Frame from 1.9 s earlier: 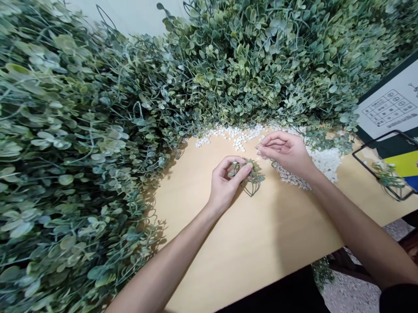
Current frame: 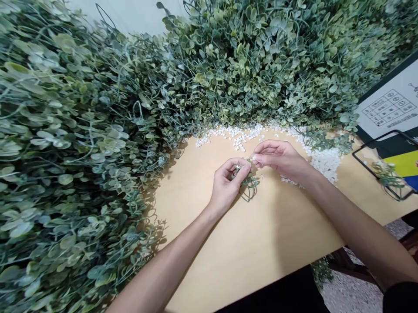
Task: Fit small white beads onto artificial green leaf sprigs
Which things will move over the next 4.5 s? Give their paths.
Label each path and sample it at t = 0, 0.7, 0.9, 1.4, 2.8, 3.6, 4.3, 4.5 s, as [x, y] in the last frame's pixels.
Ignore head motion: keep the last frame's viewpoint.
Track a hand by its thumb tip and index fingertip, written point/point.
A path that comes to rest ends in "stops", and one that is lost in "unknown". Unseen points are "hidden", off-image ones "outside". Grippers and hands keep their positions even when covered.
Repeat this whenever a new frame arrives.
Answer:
left hand: [251, 166]/[248, 166] [250, 166]/[250, 166] [249, 165]/[250, 165] [255, 168]/[251, 167] [257, 170]/[253, 168] stops
right hand: [256, 159]/[256, 154] [255, 159]/[256, 155] [253, 161]/[256, 155] [253, 165]/[255, 155] [252, 166]/[256, 161] [254, 167]/[257, 164] stops

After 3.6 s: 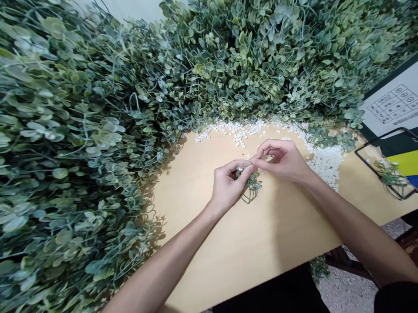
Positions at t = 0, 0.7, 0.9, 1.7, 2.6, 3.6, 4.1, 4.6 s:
left hand: [258, 167]/[254, 166] [259, 167]/[254, 168] [258, 167]/[254, 167] [255, 164]/[253, 164] [251, 161]/[252, 165] stops
right hand: [255, 164]/[258, 161] [255, 165]/[257, 162] [255, 165]/[257, 163] [251, 163]/[257, 157] [252, 163]/[256, 152] [248, 161]/[253, 154] stops

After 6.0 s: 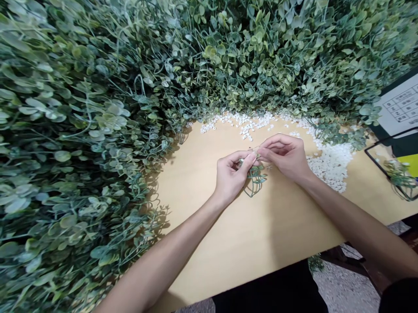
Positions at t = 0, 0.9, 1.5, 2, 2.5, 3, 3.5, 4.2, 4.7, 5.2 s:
green leaf sprig: [254, 175] [255, 173] [253, 166] [252, 165] [253, 167] [254, 167] [253, 162] [252, 161] [263, 172] [252, 165]
left hand: [258, 154]/[257, 158] [256, 153]/[257, 156] [267, 164]/[256, 153] [264, 164]/[252, 149] [265, 165]/[253, 148] [265, 169]/[263, 157] [262, 162]/[250, 151] [253, 156]/[245, 149] [252, 171]/[269, 159] [260, 158]/[248, 158]
right hand: [257, 156]/[261, 149] [257, 157]/[260, 150] [291, 117]/[291, 116] [293, 130]/[290, 126] [292, 132]/[287, 129] [299, 126]/[297, 123] [298, 134]/[294, 131] [295, 134]/[291, 132] stops

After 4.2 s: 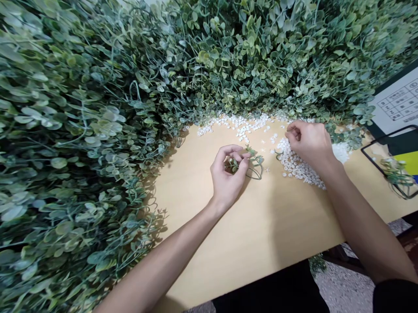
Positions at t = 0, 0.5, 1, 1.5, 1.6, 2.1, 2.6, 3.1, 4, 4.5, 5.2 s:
green leaf sprig: [248, 163] [260, 174] [248, 167] [249, 169] [249, 169] [247, 167] [246, 168] [247, 170] stops
left hand: [249, 158]/[241, 152] [248, 173]/[265, 161] [256, 160]/[244, 160] [252, 160]/[246, 157] [252, 158]/[246, 157] [253, 157]/[245, 152] [255, 158]/[249, 154] [259, 159]/[251, 157] [259, 158]/[256, 159] stops
right hand: [291, 135]/[288, 133] [289, 135]/[288, 132] [289, 135]/[285, 134] [287, 133]/[283, 133] [286, 134]/[283, 135] [283, 136]/[282, 137] [288, 135]/[284, 133] [262, 151]/[263, 142] [262, 157]/[262, 146] [260, 157]/[262, 148] [259, 158]/[264, 150]

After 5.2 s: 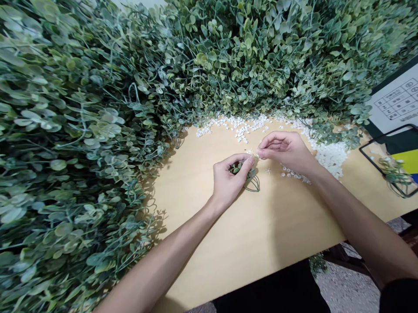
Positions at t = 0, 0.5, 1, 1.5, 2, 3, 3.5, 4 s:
right hand: [257, 158]/[262, 150] [258, 157]/[262, 146] [255, 157]/[260, 148] [255, 158]/[260, 151] [253, 165]/[259, 157] [255, 164]/[262, 155] [255, 160]/[263, 153] [255, 164]/[263, 155]

